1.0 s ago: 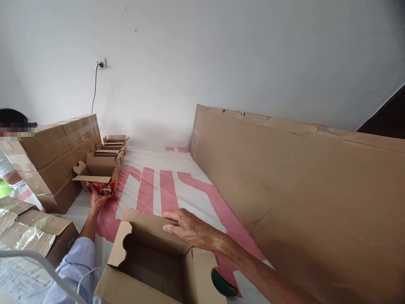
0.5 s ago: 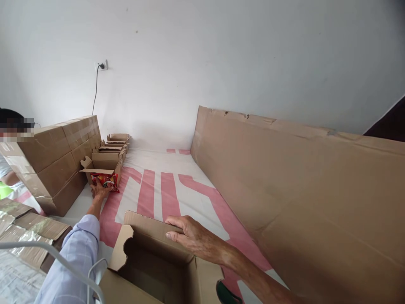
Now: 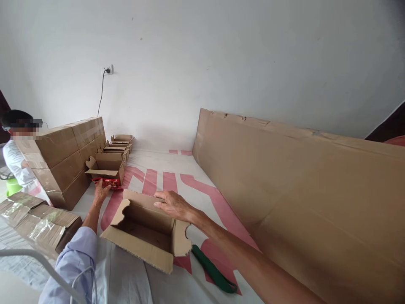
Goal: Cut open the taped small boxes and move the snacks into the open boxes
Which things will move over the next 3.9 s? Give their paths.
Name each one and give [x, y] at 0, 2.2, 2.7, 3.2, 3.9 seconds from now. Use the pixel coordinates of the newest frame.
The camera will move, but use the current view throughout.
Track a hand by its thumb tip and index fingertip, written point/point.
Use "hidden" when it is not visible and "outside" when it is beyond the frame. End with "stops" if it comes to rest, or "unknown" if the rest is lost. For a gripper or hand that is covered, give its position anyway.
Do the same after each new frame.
small cardboard box: [147, 231] hidden [145, 211] [129, 206] [100, 191]
red snack packet: [108, 182] hidden [126, 175] stops

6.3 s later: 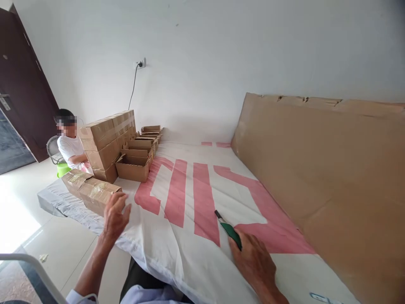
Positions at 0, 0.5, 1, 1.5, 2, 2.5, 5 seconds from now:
green utility knife: [230, 231] [230, 230] [231, 226] [203, 208] [216, 209] [189, 209] [220, 205]
small cardboard box: [100, 196] [106, 199] [156, 216] [172, 225] [176, 225] [177, 226] [186, 225]
left hand: [128, 203]/[130, 196] [107, 198]/[99, 192] [131, 203]/[130, 193] [143, 215]/[146, 209] [148, 214]/[151, 209] [149, 218]/[157, 207] [156, 218]/[162, 205]
right hand: [233, 237]/[230, 231] [231, 237]/[231, 231] [230, 230]/[230, 226] [206, 216]/[201, 214] [222, 211]/[215, 214] [194, 210]/[190, 214] [223, 205]/[216, 208]

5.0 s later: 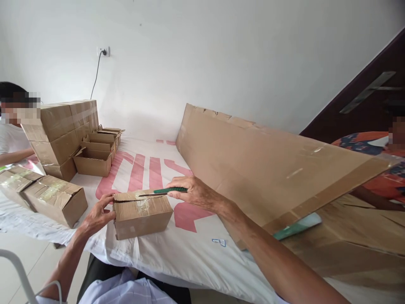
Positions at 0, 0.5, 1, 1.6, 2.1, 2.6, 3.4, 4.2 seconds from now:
green utility knife: [168, 191] [174, 189] [179, 187] [173, 201] [189, 214] stops
small cardboard box: [142, 214] [142, 214] [143, 214] [143, 211] [133, 207] [136, 209] [134, 209] [137, 212]
red and white rice cracker packet: hidden hidden hidden [142, 204] [142, 204] [142, 204] [135, 204] [135, 199]
left hand: [116, 213]/[122, 199] [115, 214]/[122, 199] [116, 214]/[122, 196] [123, 230]/[120, 189] [113, 218]/[115, 186] [113, 200]/[114, 187] [118, 210]/[114, 193] [120, 213]/[103, 181]

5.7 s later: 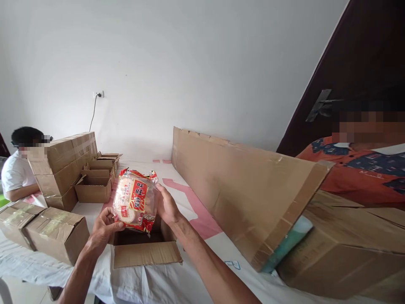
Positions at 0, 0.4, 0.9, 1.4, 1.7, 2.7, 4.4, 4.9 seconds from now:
red and white rice cracker packet: [135, 201] [135, 202] [127, 194] [130, 194] [130, 195] [128, 179] [129, 168] [110, 184]
left hand: [123, 220]/[117, 213] [125, 220]/[125, 209] [120, 210]/[120, 205] [122, 209]/[121, 205] [121, 210]/[121, 205] [121, 194]/[119, 188] [117, 188]/[115, 180] [101, 183]/[105, 166]
right hand: [155, 182]/[143, 182] [150, 177]/[145, 183] [141, 196]/[136, 197] [141, 199]/[137, 202] [142, 199]/[138, 203] [139, 183]/[134, 184] [138, 179]/[135, 177] [117, 186]/[116, 184]

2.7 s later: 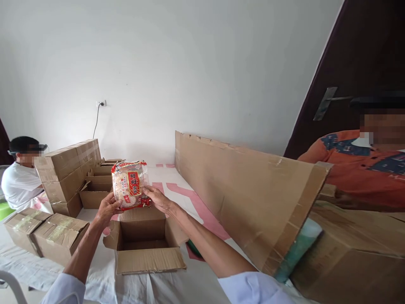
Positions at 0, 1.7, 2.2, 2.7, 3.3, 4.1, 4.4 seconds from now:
small cardboard box: [147, 241] [147, 241] [147, 241] [147, 241] [147, 241] [158, 249] [160, 246]
red and white rice cracker packet: [131, 185] [131, 174] [116, 186] [110, 197] [107, 198] [109, 192] [110, 188]
left hand: [124, 200]/[123, 194] [120, 194]/[118, 186] [105, 189]/[108, 172] [100, 198]/[101, 195] [96, 199]/[93, 194] [110, 204]/[96, 197] [112, 201]/[100, 194]
right hand: [142, 189]/[137, 190] [140, 184]/[138, 183] [120, 192]/[120, 189] unknown

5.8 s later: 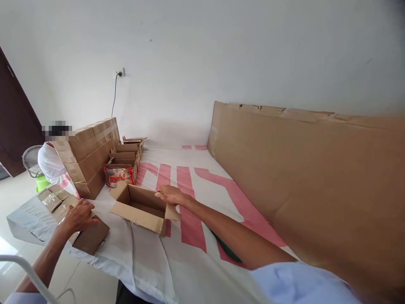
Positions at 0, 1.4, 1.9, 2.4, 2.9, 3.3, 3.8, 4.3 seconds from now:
green utility knife: [228, 249] [228, 249] [228, 249] [212, 232] [218, 210] [162, 221] [158, 220] [150, 219]
small cardboard box: [143, 209] [106, 188] stops
small cardboard box: [85, 229] [99, 226] [150, 244] [148, 247] stops
left hand: [96, 220]/[96, 212] [80, 218]/[73, 213] [125, 236]/[129, 228] [128, 230]/[129, 228] [130, 231]/[132, 219] [134, 237]/[135, 219] stops
right hand: [158, 194]/[160, 200] [108, 257]/[123, 213] [172, 244]/[177, 217] [206, 237]/[201, 226] [219, 217]/[214, 220] [168, 223]/[161, 224] [162, 221]/[158, 225] [158, 216]/[164, 226]

